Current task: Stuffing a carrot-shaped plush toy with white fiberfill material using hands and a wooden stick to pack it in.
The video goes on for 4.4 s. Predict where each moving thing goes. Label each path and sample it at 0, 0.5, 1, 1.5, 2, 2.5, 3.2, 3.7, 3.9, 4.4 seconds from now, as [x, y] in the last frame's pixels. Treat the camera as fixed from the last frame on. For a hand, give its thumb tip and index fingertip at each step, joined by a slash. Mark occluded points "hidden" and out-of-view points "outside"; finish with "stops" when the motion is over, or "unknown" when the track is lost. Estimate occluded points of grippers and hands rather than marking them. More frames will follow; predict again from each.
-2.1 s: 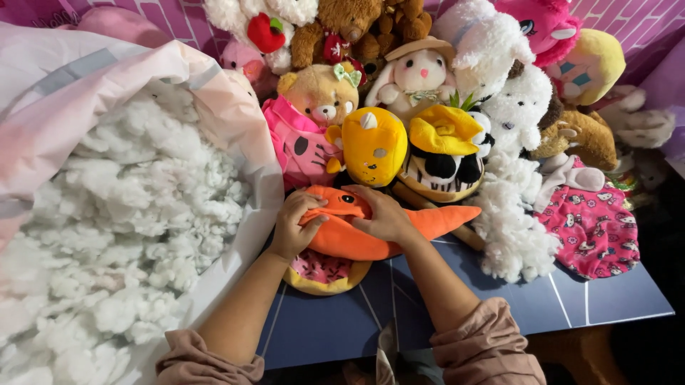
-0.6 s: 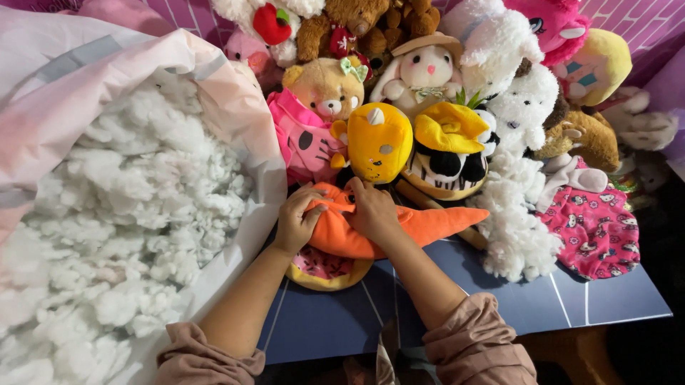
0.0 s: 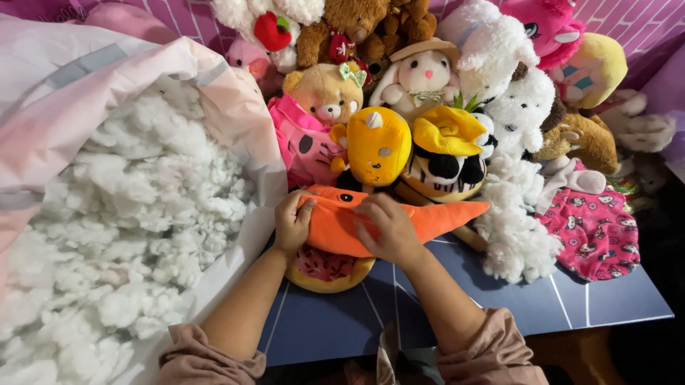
left hand: [313, 196]/[315, 205] [316, 196]/[318, 206] [313, 195]/[314, 202] [313, 195]/[314, 204] [310, 194]/[313, 203] [310, 193]/[314, 199] [311, 192]/[315, 199] [313, 195]/[315, 202] [310, 195]/[312, 202] [324, 209]/[319, 213]
right hand: [356, 222]/[354, 210] [343, 257]/[348, 217] [333, 257]/[342, 218] [338, 250]/[333, 224] [336, 254]/[332, 221] [340, 246]/[334, 225] [336, 253]/[344, 213] [342, 249]/[350, 233] [329, 255]/[343, 223] [350, 221]/[362, 182]

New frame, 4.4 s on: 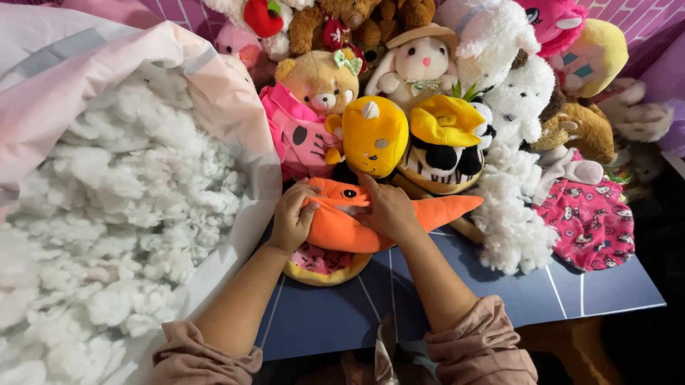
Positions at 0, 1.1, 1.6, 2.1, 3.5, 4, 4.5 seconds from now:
white fiberfill clump: hidden hidden hidden [516, 169] [519, 169] [516, 159] [537, 161]
right hand: [347, 213]/[359, 173] [356, 203]/[356, 194] [469, 169]/[465, 169] [492, 173]/[517, 175] [509, 171]/[534, 170] [513, 163]/[536, 156] [543, 161]/[570, 158]

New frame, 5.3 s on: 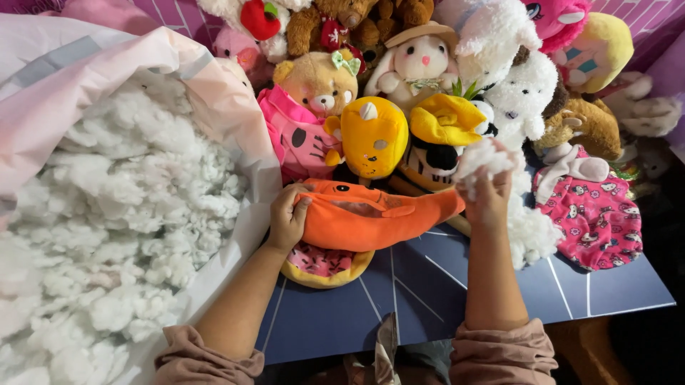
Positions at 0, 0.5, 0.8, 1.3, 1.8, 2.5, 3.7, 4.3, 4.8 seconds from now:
white fiberfill clump: [485, 164] [367, 203] [339, 202] [342, 197] [334, 206] stops
left hand: [310, 193]/[308, 206] [308, 194]/[311, 201] [306, 193]/[312, 193] [308, 194]/[318, 187] [310, 208]/[318, 184] [314, 194]/[317, 193] [312, 201]/[319, 204] [319, 206]/[313, 208] [317, 208]/[317, 205]
right hand: [482, 159]/[496, 144] [365, 204]/[365, 193] [349, 208]/[340, 192] [344, 195]/[344, 191] [331, 215]/[318, 207] [345, 202]/[341, 197] [335, 216]/[327, 212] [336, 217]/[330, 215] [342, 220]/[335, 217]

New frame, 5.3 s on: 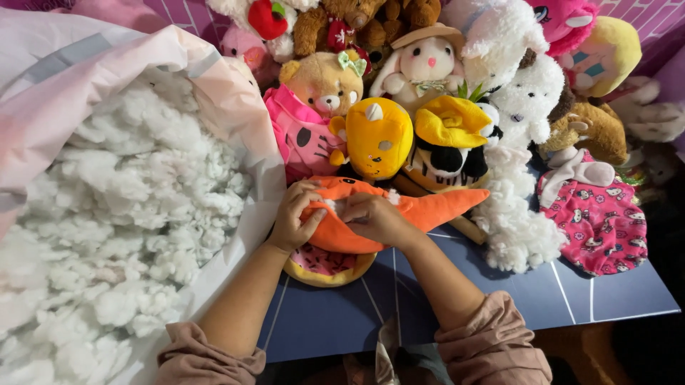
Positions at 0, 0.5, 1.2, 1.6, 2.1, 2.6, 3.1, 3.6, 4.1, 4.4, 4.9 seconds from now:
white fiberfill clump: [335, 206] [350, 199] [343, 201] [341, 202] [339, 204] [338, 203] [337, 201] [339, 200] hidden hidden hidden
right hand: [346, 222]/[340, 222] [370, 205]/[357, 190] [354, 209]/[357, 207] [355, 214]/[346, 198] [352, 213]/[343, 214] [349, 212]/[341, 210] [347, 212]/[344, 209] [341, 215]/[347, 210] [390, 225]/[382, 193] [385, 201]/[376, 188] [367, 212]/[367, 210]

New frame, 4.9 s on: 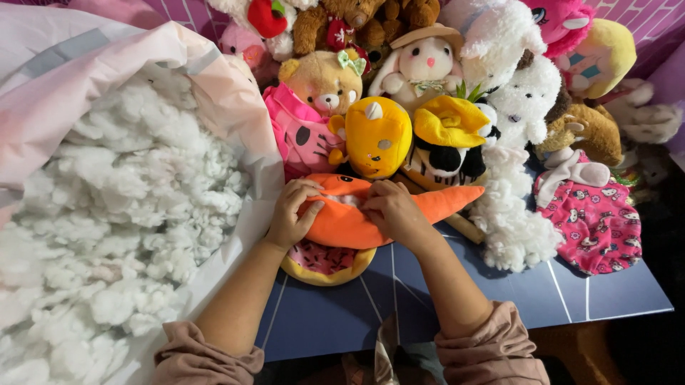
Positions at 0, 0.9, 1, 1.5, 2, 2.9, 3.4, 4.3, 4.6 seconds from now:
small white fiberfill tuft: hidden hidden hidden hidden hidden hidden hidden [505, 168] [520, 169]
right hand: [366, 211]/[365, 210] [344, 234]/[357, 200] [344, 233]/[358, 207] [346, 232]/[359, 205] [343, 224]/[352, 192] [340, 231]/[348, 213] [346, 213]/[357, 205] [490, 180]/[514, 169] [510, 171]/[532, 157]

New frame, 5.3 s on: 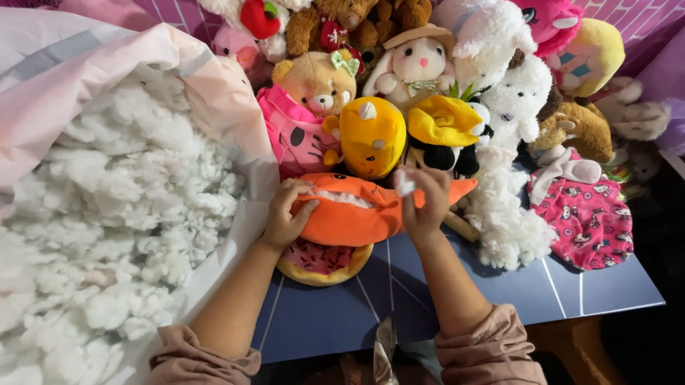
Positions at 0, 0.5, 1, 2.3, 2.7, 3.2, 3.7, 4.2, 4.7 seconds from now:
small white fiberfill tuft: [405, 184] [354, 207] [354, 203] hidden hidden hidden hidden hidden hidden
right hand: [407, 183]/[410, 169] [360, 207]/[353, 203] [373, 209]/[365, 209] [344, 232]/[363, 215] [342, 227]/[359, 197] [335, 228]/[360, 218] [330, 230]/[341, 198] [335, 230]/[352, 185] [325, 235]/[341, 194]

